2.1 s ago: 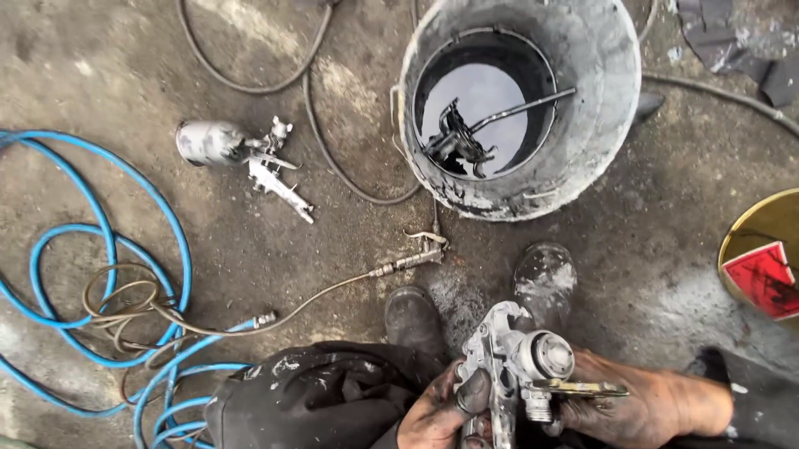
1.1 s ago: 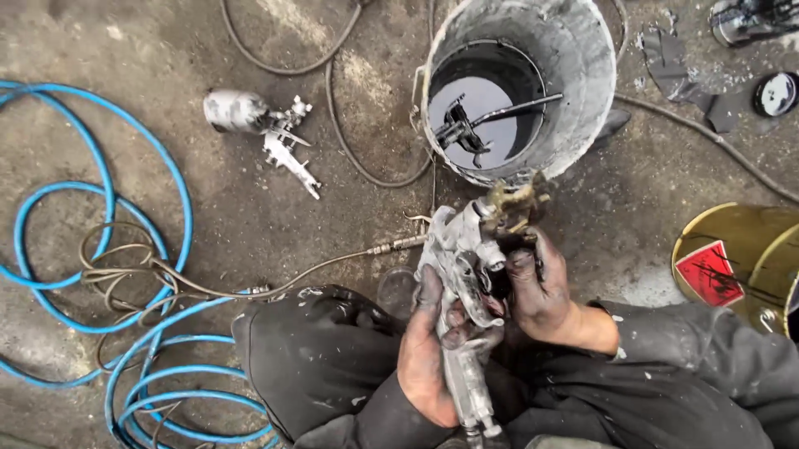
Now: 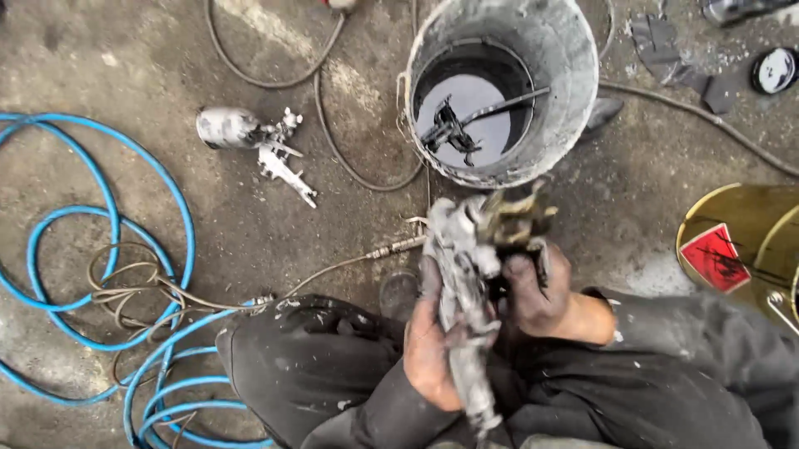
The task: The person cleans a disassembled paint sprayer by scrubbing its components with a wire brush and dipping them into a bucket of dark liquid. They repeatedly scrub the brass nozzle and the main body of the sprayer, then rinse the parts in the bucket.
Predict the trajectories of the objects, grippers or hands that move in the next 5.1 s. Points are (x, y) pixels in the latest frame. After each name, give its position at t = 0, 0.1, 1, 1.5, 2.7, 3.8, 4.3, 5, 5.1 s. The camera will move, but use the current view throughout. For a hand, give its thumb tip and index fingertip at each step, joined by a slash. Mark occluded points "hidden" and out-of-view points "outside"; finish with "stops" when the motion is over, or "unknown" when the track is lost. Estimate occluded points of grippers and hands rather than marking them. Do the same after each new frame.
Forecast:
silver spray gun body: (462, 299) (447, 287) (428, 336) (426, 355) (427, 392) (429, 372) (402, 347) (430, 356) (434, 360)
flat brass multi-wrench: (517, 220) (512, 204) (464, 268) (459, 301) (469, 366) (447, 315) (459, 306) (448, 298) (452, 299)
black rag: (514, 264) (499, 254) (506, 283) (514, 329) (504, 413) (453, 373) (456, 347) hidden hidden
small threaded metal fitting: (488, 263) (486, 267) (468, 301) (471, 336) (473, 403) hidden (408, 330) (435, 329) (440, 333)
left hand: (424, 269)/(470, 276) (407, 261)/(445, 273) (406, 306)/(431, 309) (407, 325)/(431, 337) (424, 348)/(459, 368) (425, 348)/(441, 371) (382, 304)/(410, 348) (427, 344)/(447, 353) (433, 345)/(453, 354)
right hand: (510, 265)/(505, 262) (516, 248)/(507, 240) (506, 293)/(496, 265) (486, 342)/(501, 348) (468, 408)/(488, 428) (451, 371)/(442, 357) (468, 337)/(451, 311) (446, 335)/(434, 305) (452, 334)/(445, 319)

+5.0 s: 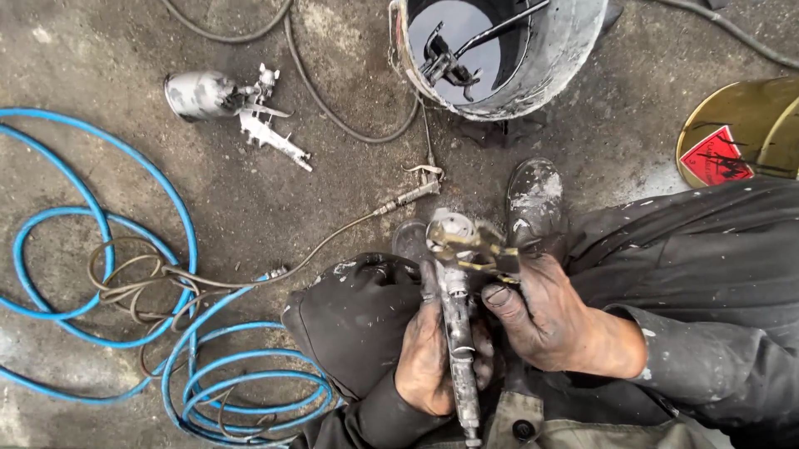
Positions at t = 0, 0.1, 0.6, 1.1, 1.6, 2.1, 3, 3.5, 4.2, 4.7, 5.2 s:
silver spray gun body: (457, 318) (462, 321) (470, 326) (472, 335) (476, 332) (441, 333) (469, 221) (483, 237) (489, 224) (460, 166) (493, 194)
flat brass multi-wrench: (481, 256) (482, 256) (497, 244) (503, 247) (528, 269) (476, 256) (574, 110) (554, 94) (558, 80) outside (632, 37)
black rag: hidden hidden hidden (521, 291) (532, 310) (547, 268) (582, 170) (558, 168) (562, 158) (674, 56) (600, 129)
small threaded metal fitting: (457, 289) (463, 293) (472, 282) (480, 290) (499, 319) (492, 306) (489, 148) (497, 164) (510, 152) (509, 95) (526, 126)
left hand: (453, 307)/(473, 312) (459, 306)/(478, 311) (470, 304)/(482, 305) (440, 317)/(481, 337) (459, 329)/(483, 318) (450, 341)/(442, 307) (434, 191)/(467, 229) (457, 209)/(504, 214) (467, 198)/(497, 207) (448, 165)/(454, 150) (466, 173)/(504, 185)
right hand: (486, 296)/(464, 266) (491, 293)/(477, 279) (500, 283)/(501, 297) (498, 317)/(487, 298) (511, 323)/(490, 303) (572, 281)/(546, 315) (602, 168)/(585, 202) (566, 172)/(578, 211) (558, 165)/(563, 203) (658, 74)/(638, 92) (614, 142)/(580, 169)

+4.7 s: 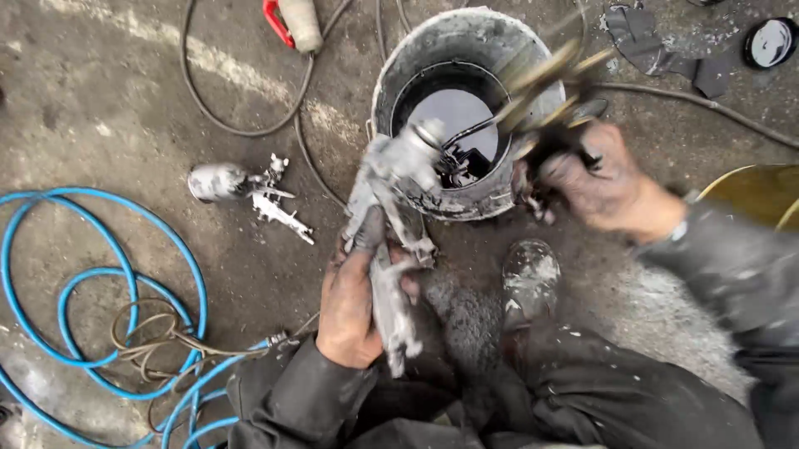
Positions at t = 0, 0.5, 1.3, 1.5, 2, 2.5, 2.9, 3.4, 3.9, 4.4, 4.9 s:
silver spray gun body: (387, 237) (419, 261) (426, 269) (412, 265) (406, 223) (414, 203) (417, 196) (411, 182) (411, 190) (395, 215) (426, 259)
flat brass multi-wrench: (549, 100) (481, 147) (474, 159) (460, 221) (604, 156) (593, 159) (594, 161) (594, 161) (591, 156) (643, 149) (498, 177)
black rag: (552, 152) (486, 213) (480, 219) (538, 208) (658, 186) (624, 185) (533, 181) (508, 178) (610, 179) (626, 198) (509, 227)
small threaded metal fitting: (427, 181) (448, 205) (454, 213) (474, 236) (460, 196) (477, 184) (481, 182) (463, 165) (448, 150) (422, 173) (451, 214)
left hand: (373, 237)/(384, 224) (396, 242)/(428, 254) (407, 253)/(429, 249) (415, 253)/(418, 219) (405, 228)/(390, 201) (411, 206)/(393, 180) (416, 211)/(398, 190) (414, 207)/(396, 184) (379, 184)/(402, 181) (367, 208)/(396, 233) (400, 241)/(433, 242)
right hand: (544, 166)/(524, 181) (485, 226)/(482, 245) (468, 234)/(479, 252) (527, 220)/(515, 207) (649, 180)/(646, 181) (612, 180)/(613, 184) (539, 188)/(510, 193) (470, 173)/(485, 165) (602, 186)/(633, 164) (627, 195)/(629, 197) (504, 238)/(517, 212)

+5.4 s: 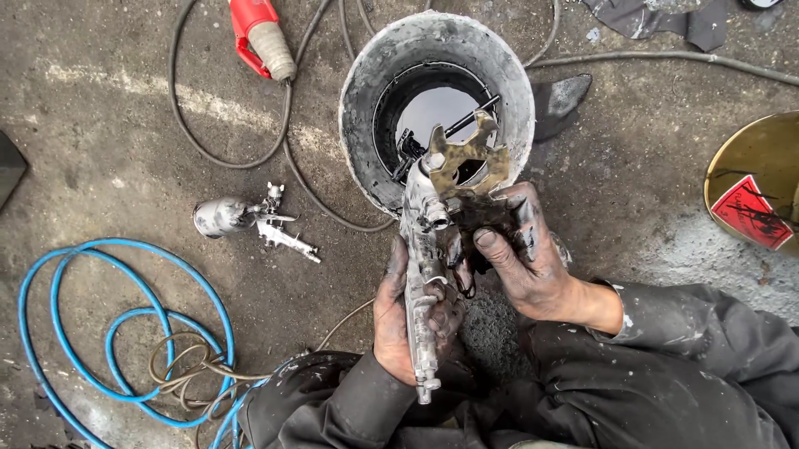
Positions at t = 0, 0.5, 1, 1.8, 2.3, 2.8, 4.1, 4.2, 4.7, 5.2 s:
silver spray gun body: (422, 268) (416, 270) (428, 275) (433, 251) (435, 264) (420, 269) (389, 234) (389, 236) (431, 267) (437, 267)
flat brass multi-wrench: (469, 168) (462, 167) (473, 177) (513, 116) (496, 162) (455, 191) (564, 141) (573, 164) (501, 169) (499, 167)
black rag: (484, 222) (492, 221) (487, 224) (573, 149) (497, 215) (511, 200) (573, 189) (581, 212) (510, 220) (500, 218)
small threaded metal fitting: (438, 218) (432, 215) (443, 228) (489, 225) (461, 217) (464, 221) (455, 206) (455, 208) (465, 213) (457, 213)
left hand: (394, 246)/(446, 244) (391, 249)/(425, 252) (399, 253)/(431, 258) (420, 245)/(419, 235) (402, 251)/(435, 270) (398, 252)/(420, 254) (391, 269)/(343, 231) (384, 265)/(353, 235) (399, 251)/(441, 262) (404, 252)/(442, 261)
right hand: (481, 235)/(487, 210) (513, 226)/(486, 206) (474, 248)/(498, 189) (530, 183)/(527, 151) (480, 233)/(472, 188) (507, 225)/(496, 214) (565, 188)/(553, 175) (578, 211)/(560, 199) (504, 237)/(490, 205) (485, 228)/(477, 209)

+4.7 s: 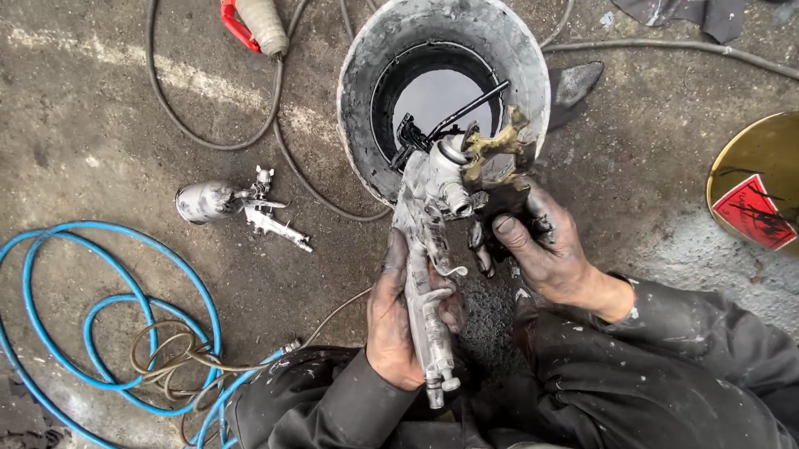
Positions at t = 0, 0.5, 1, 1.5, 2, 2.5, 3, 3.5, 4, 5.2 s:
silver spray gun body: (424, 259) (430, 260) (424, 261) (400, 238) (395, 209) (391, 202) (399, 193) (390, 209) (391, 193) (388, 201)
flat brass multi-wrench: (498, 158) (496, 156) (443, 140) (527, 120) (584, 110) stops
black rag: (507, 212) (496, 210) (478, 200) (596, 128) (633, 117) (483, 177) (505, 181) (487, 197) (487, 179) (477, 191)
small threaded metal fitting: (459, 203) (451, 204) (438, 190) (451, 193) (455, 186) (453, 180) (465, 175) (451, 169) (455, 160) (446, 158)
left hand: (391, 244)/(434, 255) (396, 244)/(436, 254) (394, 237)/(430, 243) (379, 235)/(382, 220) (389, 248)/(341, 213) (385, 235)/(370, 213) (394, 235)/(380, 218) (374, 228)/(365, 200) (398, 228)/(380, 202) (385, 229)/(376, 201)
right hand: (500, 229)/(486, 196) (480, 220)/(473, 200) (459, 213)/(453, 195) (555, 136)/(534, 110) (588, 140)/(599, 117) (457, 190)/(478, 211) (457, 196)/(483, 172) (461, 176)/(459, 207) (451, 173)/(456, 155) (458, 165)/(447, 181)

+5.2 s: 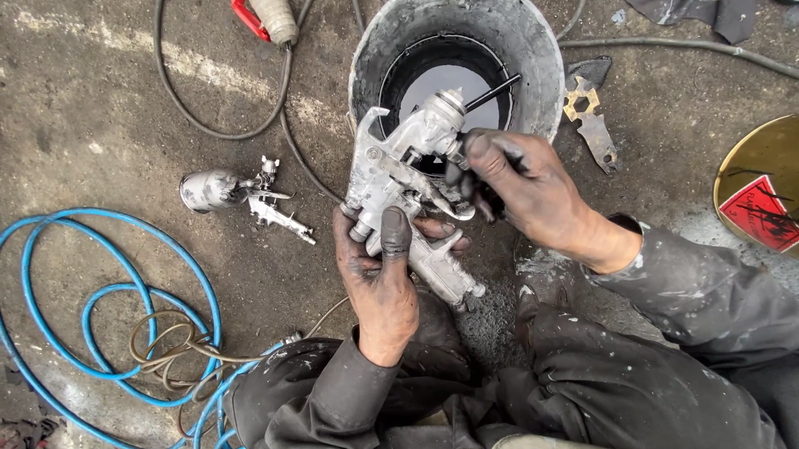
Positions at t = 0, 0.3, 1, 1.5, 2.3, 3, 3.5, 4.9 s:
silver spray gun body: (399, 193) (395, 203) (391, 212) (405, 213) (406, 212) (410, 209) (410, 206) (460, 225)
black rag: (489, 187) (507, 157) (520, 146) (503, 171) (512, 168) (496, 177) (496, 173) (587, 163)
small threaded metal fitting: (459, 152) (495, 150) hidden hidden hidden hidden hidden hidden
left hand: (395, 221)/(387, 194) (371, 215)/(379, 190) (363, 216)/(385, 199) (384, 225)/(389, 197) (379, 220)/(397, 200) (392, 233)/(396, 200) (400, 232)/(391, 197) (444, 215)/(459, 190)
right hand: (471, 160)/(459, 176) (456, 169)/(468, 149) (476, 135)/(481, 117) (457, 155)/(463, 133) (462, 155)/(479, 142) (466, 157)/(472, 138) (449, 161)/(466, 140) (530, 189)/(527, 142)

